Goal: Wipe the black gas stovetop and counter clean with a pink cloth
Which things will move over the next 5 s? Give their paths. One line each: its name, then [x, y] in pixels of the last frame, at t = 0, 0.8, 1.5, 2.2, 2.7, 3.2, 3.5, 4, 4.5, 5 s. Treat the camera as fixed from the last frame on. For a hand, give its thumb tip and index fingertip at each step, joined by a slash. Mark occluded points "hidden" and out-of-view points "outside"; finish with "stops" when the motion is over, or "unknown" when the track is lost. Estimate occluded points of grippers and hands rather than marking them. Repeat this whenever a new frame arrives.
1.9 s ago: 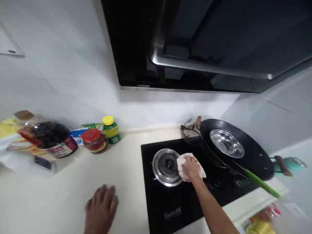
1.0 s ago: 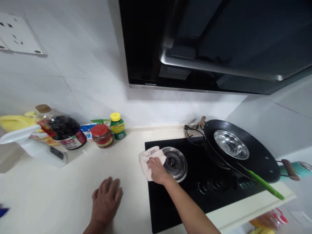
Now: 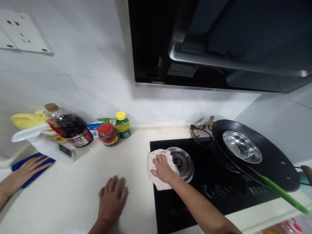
pink cloth: [161, 168] [189, 152] [180, 196] [148, 164] [181, 138] [144, 144] [130, 163] [135, 188] [139, 151] [149, 152]
left hand: [123, 188]/[123, 180] [124, 188]/[122, 179] [124, 187]/[123, 178] [122, 189]/[122, 180] [122, 191]/[121, 182] [122, 191]/[123, 182] [121, 191]/[119, 179] [132, 196]/[132, 182] [146, 151]/[141, 144] [157, 153]/[154, 146]
right hand: [152, 172]/[153, 162] [184, 149]/[184, 145] [178, 184]/[180, 179] [144, 163]/[140, 155] [178, 136]/[180, 132] [134, 145]/[137, 137] [120, 170]/[120, 159] [174, 186]/[174, 177] [180, 184]/[185, 176] [181, 184]/[185, 175]

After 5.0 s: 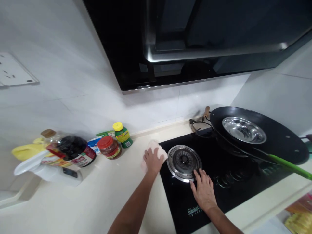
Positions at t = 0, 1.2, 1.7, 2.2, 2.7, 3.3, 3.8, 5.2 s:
pink cloth: [154, 156] [139, 154] [108, 182] [119, 185] [158, 215] [135, 188] [95, 227] [102, 180]
left hand: [162, 155]/[157, 149] [147, 151]/[143, 146] [115, 177]/[114, 169] [124, 178]/[120, 171] [168, 220]/[167, 203] [142, 186]/[138, 175] [103, 214]/[96, 205] [106, 170]/[103, 165]

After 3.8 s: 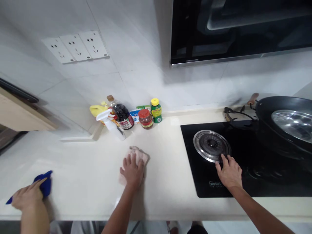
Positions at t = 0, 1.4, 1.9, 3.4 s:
pink cloth: [135, 166] [137, 140] [135, 144] [202, 212]
left hand: [140, 160]/[135, 154] [141, 134]/[138, 130] [140, 142]/[136, 137] [194, 205]/[189, 187]
right hand: [217, 163]/[222, 156] [217, 165]/[221, 158] [218, 165]/[222, 158] [217, 222]/[209, 204]

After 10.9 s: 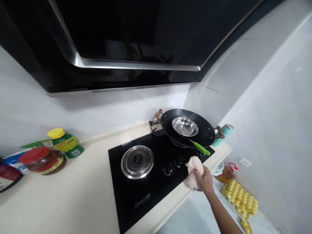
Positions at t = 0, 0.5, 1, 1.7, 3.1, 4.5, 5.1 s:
pink cloth: [195, 172] [183, 164] [191, 163] [171, 155] [169, 158] [182, 155] [180, 179]
right hand: [195, 169]/[196, 164] [186, 161]/[186, 159] [190, 157]/[192, 154] [172, 157]/[168, 153] [169, 158]/[165, 152] [185, 157]/[182, 153] [182, 177]/[178, 172]

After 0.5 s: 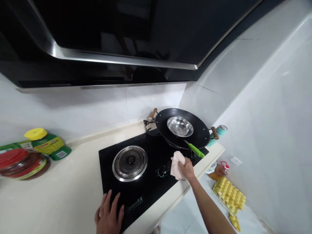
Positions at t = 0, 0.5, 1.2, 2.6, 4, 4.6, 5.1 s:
pink cloth: [177, 165] [186, 163] [166, 156] [163, 159] [177, 156] [174, 181] [159, 159]
left hand: [118, 209]/[116, 196] [122, 204]/[121, 194] stops
right hand: [181, 162]/[181, 159] [185, 157]/[186, 154] [167, 158]/[162, 154] [163, 160]/[160, 153] [179, 158]/[177, 153] [176, 180]/[172, 174] [157, 162]/[156, 151]

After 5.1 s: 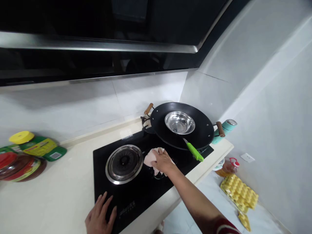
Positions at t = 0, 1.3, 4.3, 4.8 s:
pink cloth: [155, 159] [190, 161] [157, 151] [130, 141]
right hand: [152, 163]/[153, 151] [189, 162]/[189, 156] [153, 153]/[154, 145] [121, 145]/[125, 138]

